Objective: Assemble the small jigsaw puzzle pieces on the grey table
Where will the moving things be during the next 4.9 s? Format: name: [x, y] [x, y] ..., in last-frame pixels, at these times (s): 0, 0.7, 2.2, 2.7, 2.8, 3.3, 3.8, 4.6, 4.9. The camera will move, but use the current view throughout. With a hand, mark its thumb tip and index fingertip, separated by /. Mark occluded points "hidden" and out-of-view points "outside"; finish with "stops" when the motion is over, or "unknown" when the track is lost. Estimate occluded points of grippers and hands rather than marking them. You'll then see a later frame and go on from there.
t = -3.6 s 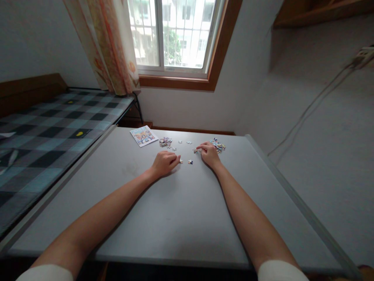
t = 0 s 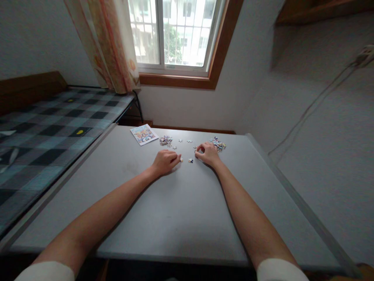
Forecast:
left hand: [181, 156]/[172, 165] [181, 156]/[172, 165] [181, 156]/[172, 165] [162, 142]/[162, 139] [159, 143]/[157, 137] [160, 146]/[157, 138] [171, 152]/[169, 156] [167, 150]/[166, 145] [167, 150]/[167, 148]

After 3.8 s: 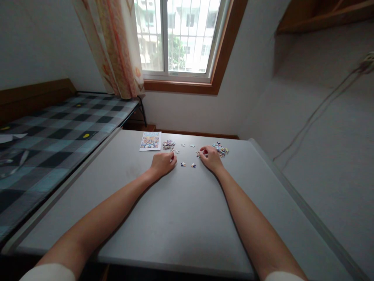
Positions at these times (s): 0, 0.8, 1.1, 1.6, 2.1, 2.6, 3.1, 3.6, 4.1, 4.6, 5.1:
small jigsaw piece: hidden hidden hidden hidden [167, 146] [168, 147] [179, 153] stops
left hand: [174, 157]/[171, 160] [170, 154]/[169, 150] [170, 155]/[170, 153] [171, 155]/[169, 153] [171, 155]/[169, 152] [170, 154]/[169, 149] [177, 159]/[181, 156] [175, 155]/[175, 157] [174, 158]/[177, 156] [174, 158]/[177, 158] [172, 155]/[173, 157]
right hand: [201, 153]/[200, 153] [201, 153]/[200, 153] [201, 153]/[200, 154] [201, 153]/[199, 154] [201, 153]/[199, 153] [201, 153]/[199, 154] [201, 153]/[199, 153] [201, 153]/[199, 153] [189, 155]/[188, 155] [180, 164]/[178, 162] [181, 163]/[180, 161]

